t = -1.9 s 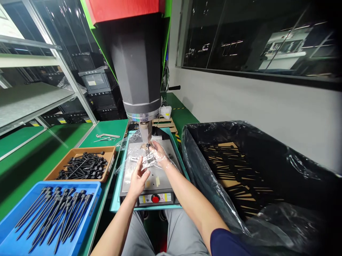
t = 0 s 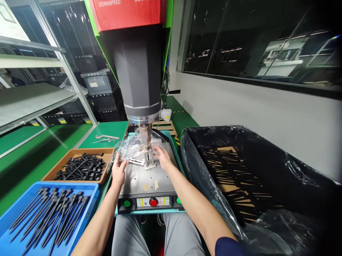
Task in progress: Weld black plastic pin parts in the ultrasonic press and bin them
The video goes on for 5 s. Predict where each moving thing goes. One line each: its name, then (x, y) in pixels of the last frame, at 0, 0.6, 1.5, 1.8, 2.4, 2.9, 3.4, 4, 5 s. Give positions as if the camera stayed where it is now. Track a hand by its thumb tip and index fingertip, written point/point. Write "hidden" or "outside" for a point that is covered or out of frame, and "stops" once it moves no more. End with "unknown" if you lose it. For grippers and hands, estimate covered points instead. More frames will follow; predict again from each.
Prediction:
clear plastic film sheet: (136, 148) (136, 154) (133, 154) (133, 156) (132, 156) (131, 157) (136, 162) (134, 161) (132, 160)
right hand: (156, 145)/(153, 146) (160, 158)/(156, 160) (156, 161)/(153, 163) (155, 164)/(153, 166) (175, 154)/(170, 155) (152, 138)/(153, 139) unknown

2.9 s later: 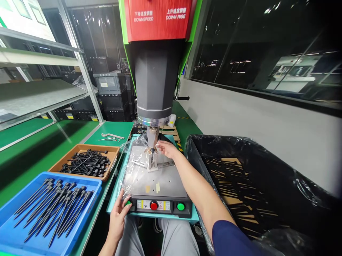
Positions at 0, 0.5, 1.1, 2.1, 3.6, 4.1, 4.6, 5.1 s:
clear plastic film sheet: (136, 158) (141, 164) (139, 162) (137, 161) (141, 157) stops
left hand: (129, 204)/(123, 190) (129, 202)/(121, 189) (134, 204)/(129, 190) (131, 192)/(124, 179) (128, 204)/(121, 195) (128, 206)/(119, 195) (123, 203)/(118, 197) (141, 185)/(139, 179)

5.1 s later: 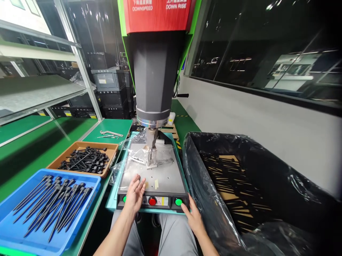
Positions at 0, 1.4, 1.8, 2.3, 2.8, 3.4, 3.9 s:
clear plastic film sheet: (137, 154) (144, 162) (140, 160) (139, 157) (137, 160) (141, 157) (141, 157)
black plastic pin with round head: (150, 156) (150, 156) (151, 153) (150, 151) (150, 186) (144, 194) (120, 200)
left hand: (140, 181)/(138, 175) (147, 178)/(151, 177) (144, 172)/(146, 170) (140, 163)/(141, 161) (141, 162)/(144, 161) (146, 208)/(149, 204) (126, 206)/(128, 209)
right hand: (183, 203)/(186, 193) (177, 168)/(172, 168) (151, 157)/(152, 151) (151, 148)/(152, 144) (151, 175)/(151, 173) (147, 188)/(148, 182) (120, 207)/(121, 194)

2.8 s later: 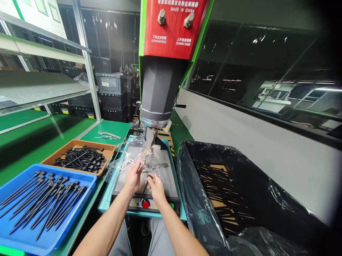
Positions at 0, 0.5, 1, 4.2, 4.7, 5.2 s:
black plastic pin with round head: (146, 185) (142, 191) (120, 195) hidden hidden hidden
small black plastic cap: hidden hidden hidden hidden (141, 203) (141, 195)
left hand: (139, 162)/(142, 161) (141, 206)/(144, 203) (123, 203)/(124, 207) (138, 212)/(135, 211) (143, 211)/(143, 208) (142, 201)/(140, 194)
right hand: (148, 176)/(147, 174) (144, 187)/(145, 182) (118, 203)/(119, 191) unknown

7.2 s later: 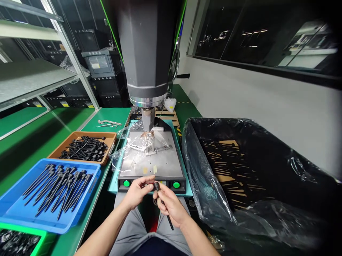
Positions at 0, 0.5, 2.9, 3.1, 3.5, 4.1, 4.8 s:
clear plastic film sheet: (139, 142) (137, 145) (129, 134) (133, 136) (131, 136) (131, 141) (132, 140)
black plastic pin with round head: (163, 203) (156, 204) (147, 139) stops
small black plastic cap: (157, 185) (148, 186) (149, 134) stops
left hand: (153, 184)/(154, 177) (140, 155)/(142, 152) (134, 137)/(135, 139) (130, 141)/(132, 139) (131, 140)/(133, 138) (137, 148)/(132, 142) (128, 164)/(127, 161)
right hand: (159, 190)/(155, 185) (149, 183)/(148, 181) (149, 127)/(148, 128) (152, 138)/(152, 137) (166, 133)/(158, 138) (160, 146)/(162, 145) (176, 158)/(177, 157)

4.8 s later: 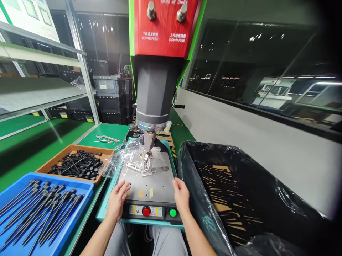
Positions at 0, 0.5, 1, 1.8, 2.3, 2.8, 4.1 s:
black plastic pin with round head: (148, 160) (148, 160) (148, 160) (148, 160) (148, 160) (148, 160) (139, 201)
small black plastic cap: (148, 154) (148, 154) (148, 154) (148, 154) (148, 154) (148, 154) (143, 196)
left hand: (125, 184)/(124, 181) (118, 205)/(112, 195) (118, 209)/(111, 196) (118, 203)/(116, 197) (136, 173)/(136, 173) (135, 167)/(134, 163) (133, 177)/(129, 174)
right hand: (173, 181)/(174, 180) (175, 212)/(182, 202) (175, 213)/(182, 202) (175, 214)/(182, 203) (178, 214)/(183, 204) (150, 191)/(147, 182) (141, 203)/(140, 194)

